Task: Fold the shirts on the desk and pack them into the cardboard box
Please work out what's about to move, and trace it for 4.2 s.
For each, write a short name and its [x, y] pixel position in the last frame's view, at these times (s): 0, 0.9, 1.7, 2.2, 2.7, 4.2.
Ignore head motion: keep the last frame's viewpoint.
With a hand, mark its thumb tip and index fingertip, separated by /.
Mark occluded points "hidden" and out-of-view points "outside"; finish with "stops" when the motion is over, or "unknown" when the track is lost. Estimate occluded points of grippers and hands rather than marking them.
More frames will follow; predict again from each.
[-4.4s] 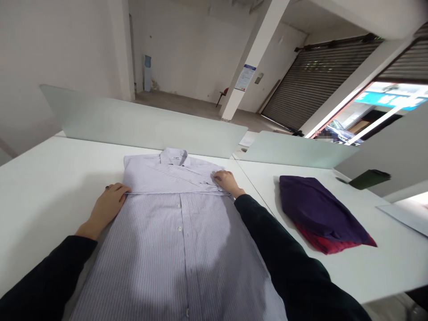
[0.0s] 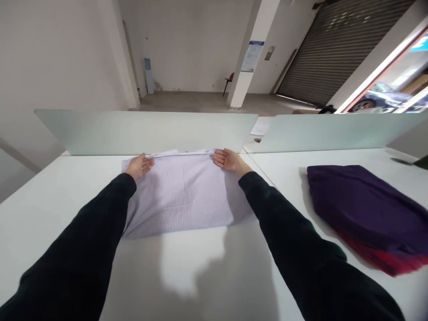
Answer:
lavender striped shirt: [186, 194] [185, 193] [184, 193] [190, 211] [189, 225] [191, 221]
right hand: [224, 151]/[217, 152] [255, 218]/[257, 221] [263, 222]/[274, 230] [280, 244]/[300, 247] [271, 207]/[270, 211] [256, 192]/[255, 185]

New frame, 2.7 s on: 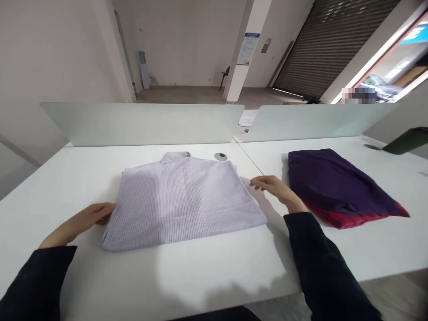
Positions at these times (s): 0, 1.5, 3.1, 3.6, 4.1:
lavender striped shirt: [183, 202] [184, 199] [183, 197] [178, 195] [149, 206]
right hand: [250, 182]/[250, 187] [240, 173]/[241, 168] [237, 184]/[230, 182] [206, 153]/[204, 157] [125, 200]/[128, 194]

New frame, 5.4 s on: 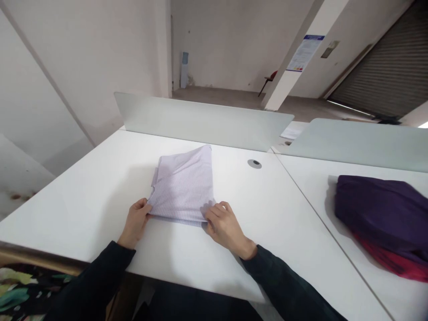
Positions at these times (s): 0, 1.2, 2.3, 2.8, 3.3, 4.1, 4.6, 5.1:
lavender striped shirt: [184, 185] [188, 186] [195, 200] [195, 210] [190, 211] [198, 207] [197, 206] [190, 214]
left hand: [154, 207]/[142, 211] [156, 193]/[152, 203] [162, 194]/[159, 188] [157, 204]/[153, 211] [153, 213]/[153, 219] [198, 260]/[208, 262] [195, 261]/[204, 269] [154, 244]/[158, 233]
right hand: [211, 221]/[208, 224] [213, 222]/[215, 227] [218, 259]/[223, 268] [196, 167]/[195, 169] [189, 164]/[188, 166] [233, 166]/[236, 170] [234, 174]/[237, 168] [227, 182]/[231, 179]

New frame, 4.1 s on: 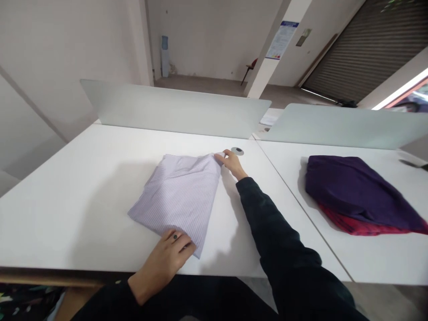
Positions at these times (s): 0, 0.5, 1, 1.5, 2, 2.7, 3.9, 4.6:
lavender striped shirt: [181, 198] [181, 198] [176, 206] [164, 216] [108, 255] outside outside outside
left hand: [184, 249]/[195, 249] [182, 251]/[191, 257] [137, 240]/[143, 229] [148, 241]/[148, 222] [106, 269]/[117, 234] unknown
right hand: [216, 155]/[220, 159] [218, 163]/[220, 157] [211, 171]/[215, 168] [204, 178]/[209, 178] unknown

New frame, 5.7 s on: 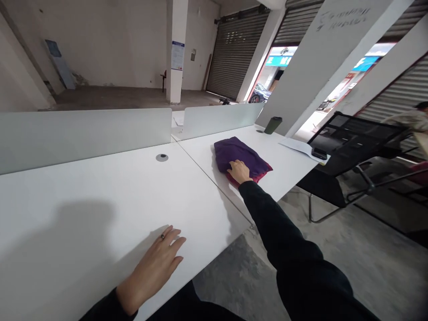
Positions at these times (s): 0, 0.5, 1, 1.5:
purple shirt: [239, 157] [224, 159] [199, 190] [207, 191]
left hand: [176, 254]/[186, 243] [198, 189]/[200, 190] [184, 182]/[180, 175] [197, 185]/[198, 176]
right hand: [228, 170]/[227, 165] [248, 145]/[245, 145] [227, 191]/[224, 185] [195, 162]/[198, 170]

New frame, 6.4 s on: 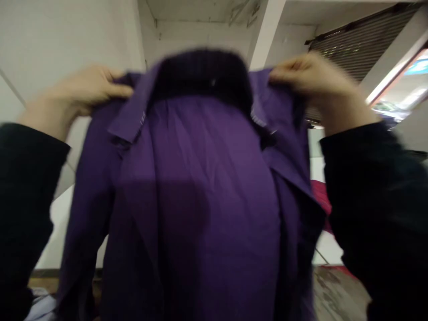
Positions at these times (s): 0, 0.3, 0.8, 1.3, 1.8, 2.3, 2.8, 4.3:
purple shirt: [197, 201] [209, 281] outside outside outside outside outside hidden
left hand: [129, 93]/[134, 99] [138, 127]/[141, 130] [124, 108]/[124, 121] [136, 128]/[130, 135] [122, 125]/[116, 138] [77, 132]/[80, 138] [74, 120]/[74, 112] unknown
right hand: [269, 78]/[267, 91] [247, 112]/[244, 122] [264, 109]/[258, 123] [244, 117]/[242, 125] [262, 130]/[261, 138] [283, 139]/[277, 147] [288, 128]/[281, 125] unknown

